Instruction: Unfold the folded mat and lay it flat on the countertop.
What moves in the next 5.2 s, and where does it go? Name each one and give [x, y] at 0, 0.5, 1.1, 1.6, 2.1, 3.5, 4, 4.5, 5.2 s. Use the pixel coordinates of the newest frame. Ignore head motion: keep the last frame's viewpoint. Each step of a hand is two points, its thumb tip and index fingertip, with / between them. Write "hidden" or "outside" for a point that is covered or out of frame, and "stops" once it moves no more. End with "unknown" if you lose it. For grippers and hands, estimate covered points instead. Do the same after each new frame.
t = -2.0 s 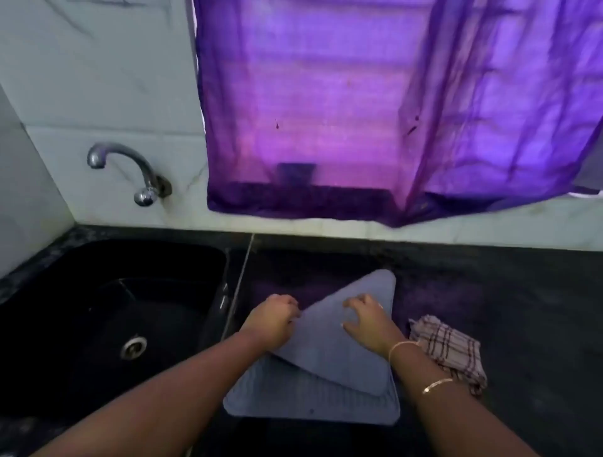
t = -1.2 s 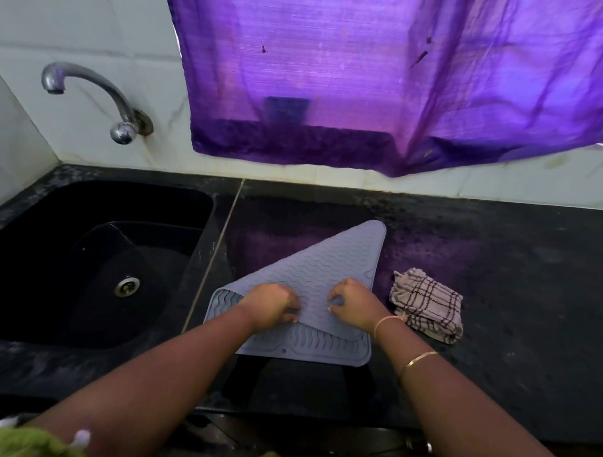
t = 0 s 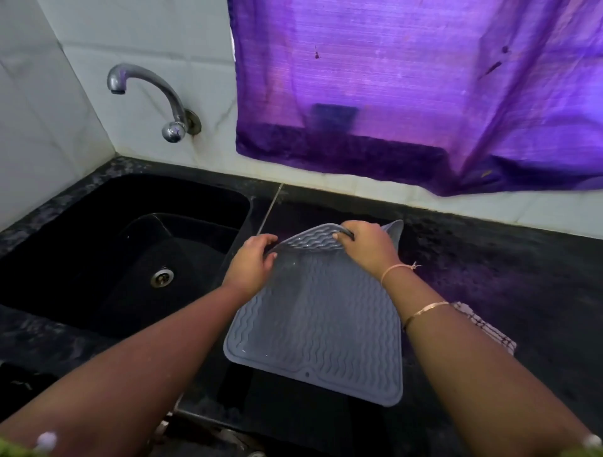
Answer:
grey ribbed silicone mat: [320, 306] [325, 305] [328, 296] stops
checkered cloth: [484, 327] [484, 327] [484, 327] [484, 349] [434, 307] hidden [286, 211] [294, 214] [305, 240]
left hand: [274, 252]/[274, 236] [238, 260]/[245, 257] [282, 268]/[289, 264] [312, 279]/[320, 278] [327, 265]/[324, 258] unknown
right hand: [337, 232]/[342, 243] [309, 226]/[314, 201] [399, 270]/[409, 263] [438, 315]/[453, 310] [448, 249]/[442, 253] [283, 166]/[274, 166] [313, 186]/[316, 199] [329, 196]/[330, 190] [299, 215]/[298, 213]

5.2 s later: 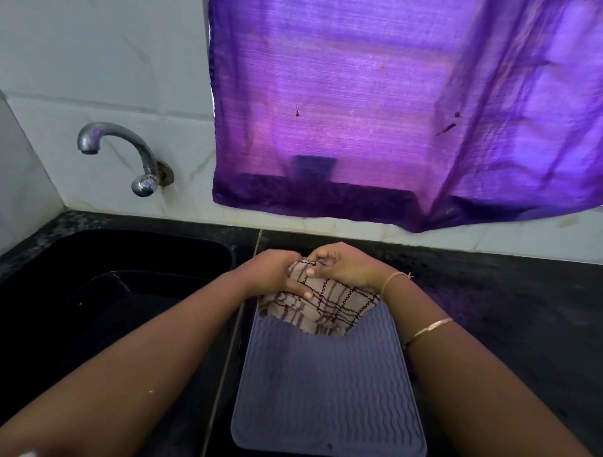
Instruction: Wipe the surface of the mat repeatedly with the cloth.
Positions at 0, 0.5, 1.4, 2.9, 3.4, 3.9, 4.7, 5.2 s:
checkered cloth: [318, 300] [305, 287] [322, 274] [309, 258] [298, 278] [299, 294] [293, 310] [319, 278]
left hand: [312, 297]/[306, 277] [290, 271]/[283, 271] [263, 324]/[268, 275] [264, 330]/[268, 272] [265, 330]/[268, 273] [264, 316]/[269, 276] [262, 267]/[275, 259] [268, 270]/[275, 260]
right hand: [304, 272]/[301, 269] [330, 273]/[323, 274] [305, 248]/[313, 248] [274, 262]/[273, 253] [278, 271]/[274, 265] [268, 307]/[268, 290] [256, 339]/[259, 322] [276, 275]/[281, 261]

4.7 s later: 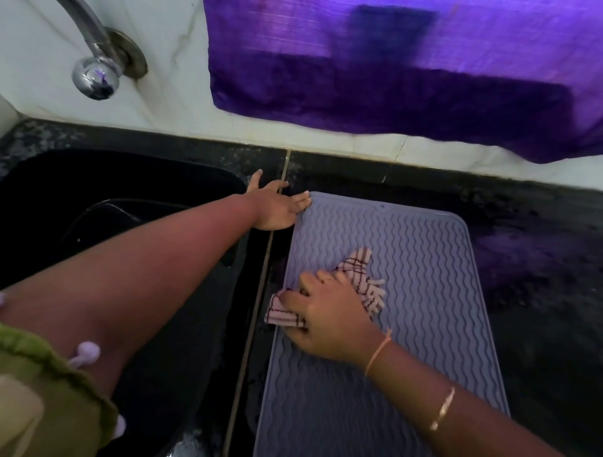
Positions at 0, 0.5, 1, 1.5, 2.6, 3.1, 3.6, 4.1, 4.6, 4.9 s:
checkered cloth: [337, 287] [374, 233] [350, 272] [369, 211] [366, 220] [365, 297] [348, 297] [329, 374] [363, 317] [288, 382]
left hand: [291, 212]/[310, 198] [299, 217]/[310, 200] [301, 234]/[312, 193] [300, 239]/[300, 199] [300, 236]/[307, 190] [301, 236]/[306, 201] [281, 261]/[302, 243] [299, 279]/[298, 238] [285, 354]/[293, 300] [271, 349]/[297, 324]
right hand: [285, 329]/[287, 301] [312, 227]/[319, 203] [319, 287]/[311, 266] [328, 213]/[326, 196] [325, 220]/[323, 197] [318, 322]/[316, 304] [293, 312]/[288, 280] [292, 442]/[261, 419] [356, 294]/[341, 281] [266, 437]/[268, 415]

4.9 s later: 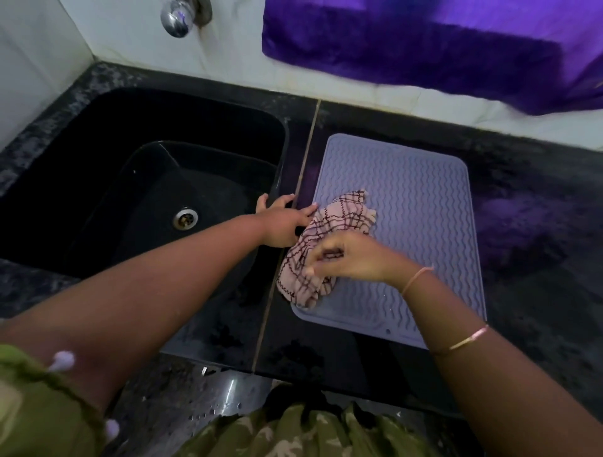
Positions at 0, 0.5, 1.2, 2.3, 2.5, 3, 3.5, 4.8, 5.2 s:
checkered cloth: [322, 240] [323, 253] [341, 276] [343, 243] [358, 259] [342, 284] [368, 277] [373, 276] [378, 259]
left hand: [303, 241]/[322, 228] [304, 246]/[316, 226] [298, 243]/[319, 211] [305, 255]/[316, 215] [303, 269]/[314, 211] [300, 276]/[313, 209] stops
right hand: [306, 271]/[305, 265] [297, 273]/[306, 258] [342, 276]/[337, 266] [334, 244]/[333, 249] [319, 274]/[316, 255] [364, 306]/[331, 310] [314, 284]/[302, 277] [314, 292]/[311, 277] [330, 247]/[330, 243]

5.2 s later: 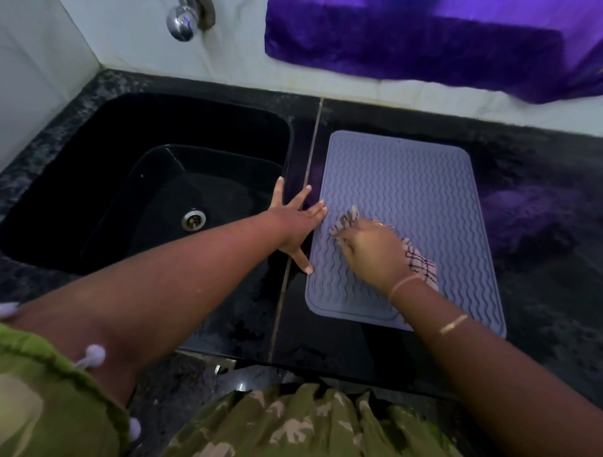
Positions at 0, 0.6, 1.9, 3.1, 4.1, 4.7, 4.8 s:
checkered cloth: [388, 250] [375, 274] [380, 245] [374, 230] [386, 205] [384, 153] [389, 148]
left hand: [315, 271]/[324, 203] [315, 269]/[325, 201] [314, 273]/[324, 204] [308, 274]/[326, 206] [307, 274]/[325, 211] [309, 274]/[334, 194] [309, 272]/[335, 192]
right hand: [341, 240]/[339, 236] [334, 315]/[336, 316] [345, 276]/[339, 277] [371, 244]/[362, 243] [361, 204]/[355, 186] [362, 150]/[360, 137] [369, 142]/[370, 130]

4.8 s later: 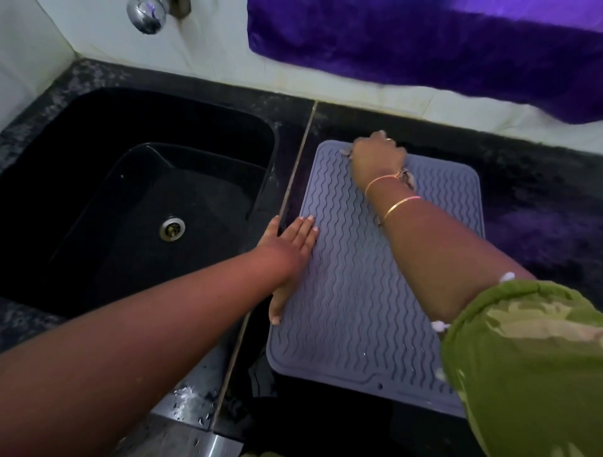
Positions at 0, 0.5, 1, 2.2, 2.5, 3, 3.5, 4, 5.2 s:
checkered cloth: [386, 168] [359, 174] [390, 186] [393, 220] [383, 245] [379, 268] [400, 255] [374, 320] [357, 324]
left hand: [274, 317]/[314, 221] [306, 248]/[322, 186] [298, 252]/[323, 183] [298, 248]/[328, 189] [299, 252]/[325, 188] [304, 248]/[320, 185] [306, 309]/[320, 238] [303, 318]/[321, 233] [299, 322]/[328, 229]
right hand: [363, 160]/[366, 145] [335, 153]/[327, 145] [384, 165]/[384, 152] [358, 219]/[352, 206] [358, 286]/[349, 271] [343, 308]/[334, 290] [349, 260]/[350, 246] [325, 367]/[340, 372] [342, 346]/[357, 316]

